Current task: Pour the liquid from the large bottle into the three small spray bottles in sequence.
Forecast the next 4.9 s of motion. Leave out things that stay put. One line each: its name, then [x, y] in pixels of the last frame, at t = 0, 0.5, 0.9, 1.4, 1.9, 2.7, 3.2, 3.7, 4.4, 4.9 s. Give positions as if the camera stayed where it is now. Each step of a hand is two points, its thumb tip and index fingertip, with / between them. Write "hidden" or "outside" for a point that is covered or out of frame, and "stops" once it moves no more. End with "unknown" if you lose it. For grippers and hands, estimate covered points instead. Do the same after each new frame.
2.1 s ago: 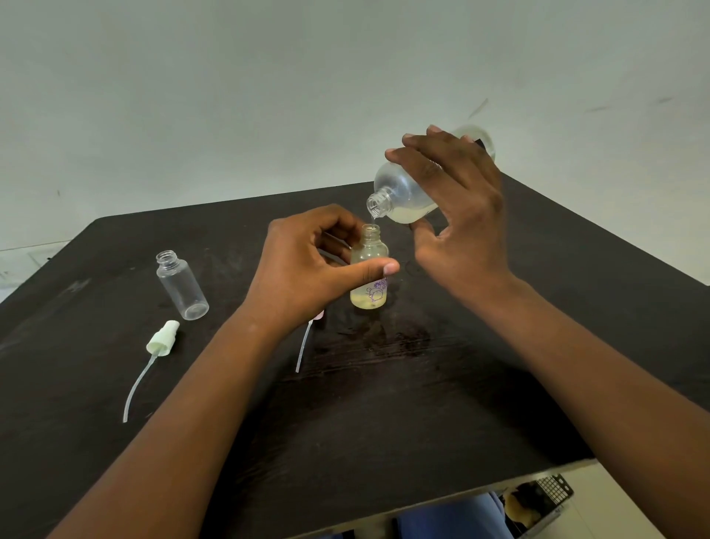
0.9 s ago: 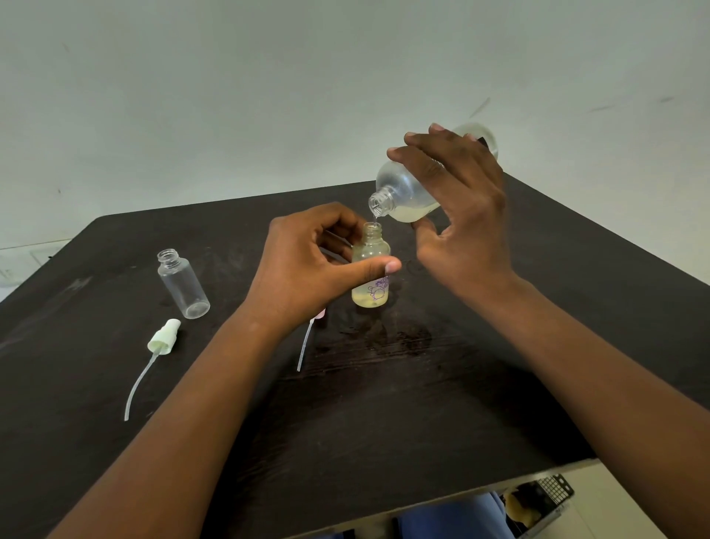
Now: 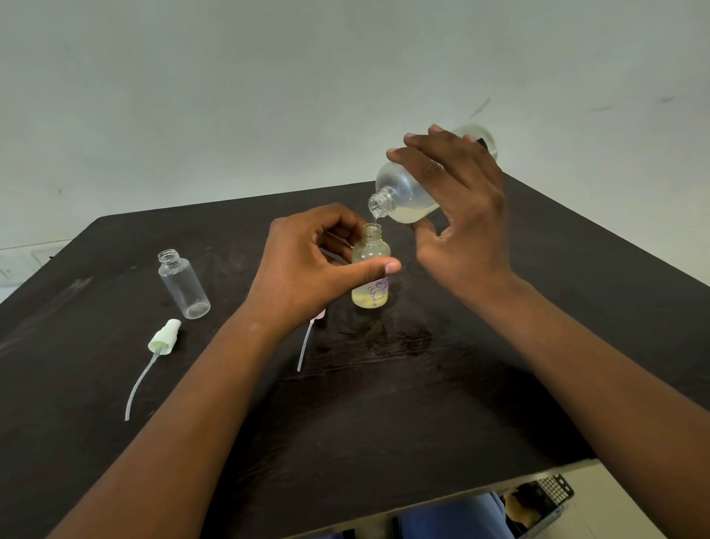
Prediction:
large clear bottle with blue label: [430, 176] [430, 178] [430, 177] [430, 177] [430, 176] [429, 176] [429, 177] [429, 177] [425, 189] [426, 201]
small bottle with purple print: [371, 269] [371, 269] [370, 269] [371, 269] [371, 268] [371, 269] [371, 269] [372, 269] [361, 255] [310, 229]
left hand: [395, 259]/[368, 235] [396, 260]/[368, 235] [394, 259]/[367, 235] [394, 259]/[367, 234] [394, 259]/[367, 233] [394, 260]/[367, 236] [395, 260]/[368, 235] [395, 260]/[368, 235] [378, 240]/[353, 220] [328, 204]/[298, 199]
right hand: [432, 213]/[405, 153] [434, 215]/[405, 156] [433, 214]/[406, 154] [432, 214]/[405, 155] [434, 216]/[405, 156] [433, 215]/[404, 154] [431, 215]/[404, 156] [432, 215]/[404, 155] [394, 221]/[412, 150] [391, 198]/[430, 152]

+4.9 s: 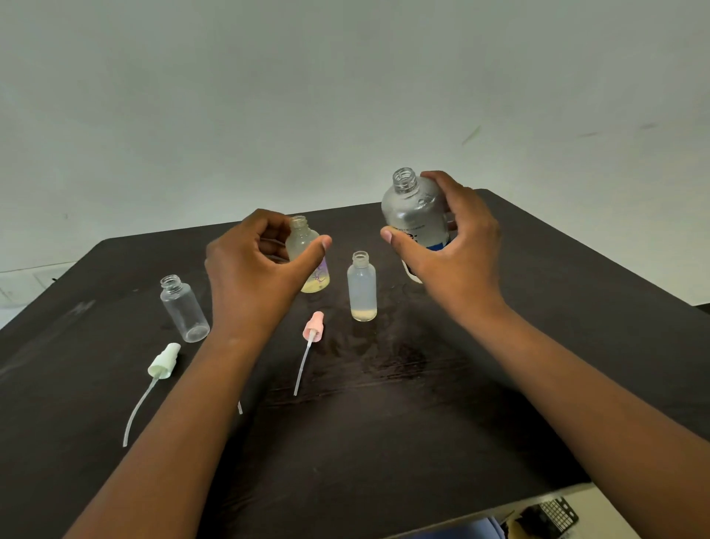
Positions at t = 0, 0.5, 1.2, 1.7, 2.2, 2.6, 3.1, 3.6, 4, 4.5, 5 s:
large clear bottle with blue label: [418, 228] [420, 232] [417, 235] [415, 237] [415, 239] [411, 237] [410, 239] [412, 240] [417, 240] [416, 228] [433, 252]
small bottle with purple print: [307, 256] [298, 275] [278, 280] stops
small clear plain bottle: [184, 310] [184, 310] [184, 310] [184, 310] [184, 310] [184, 310] [181, 313] [186, 295] [349, 293] [365, 307] [364, 318]
left hand: [324, 232]/[296, 227] [315, 251]/[289, 249] [289, 263]/[271, 256] [294, 257]/[257, 238] [284, 223]/[246, 191] [201, 259]/[151, 235] [200, 282]/[159, 277] [205, 261]/[170, 255] [366, 266]/[340, 248] [384, 294]/[355, 261] [392, 304]/[359, 271]
right hand: [385, 226]/[421, 182] [392, 217]/[423, 189] [389, 220]/[420, 189] [387, 222]/[419, 189] [386, 225]/[417, 193] [380, 228]/[416, 190] [378, 230]/[418, 190] [380, 231]/[420, 189] [386, 225]/[427, 189] [383, 217]/[427, 178] [398, 287]/[428, 207]

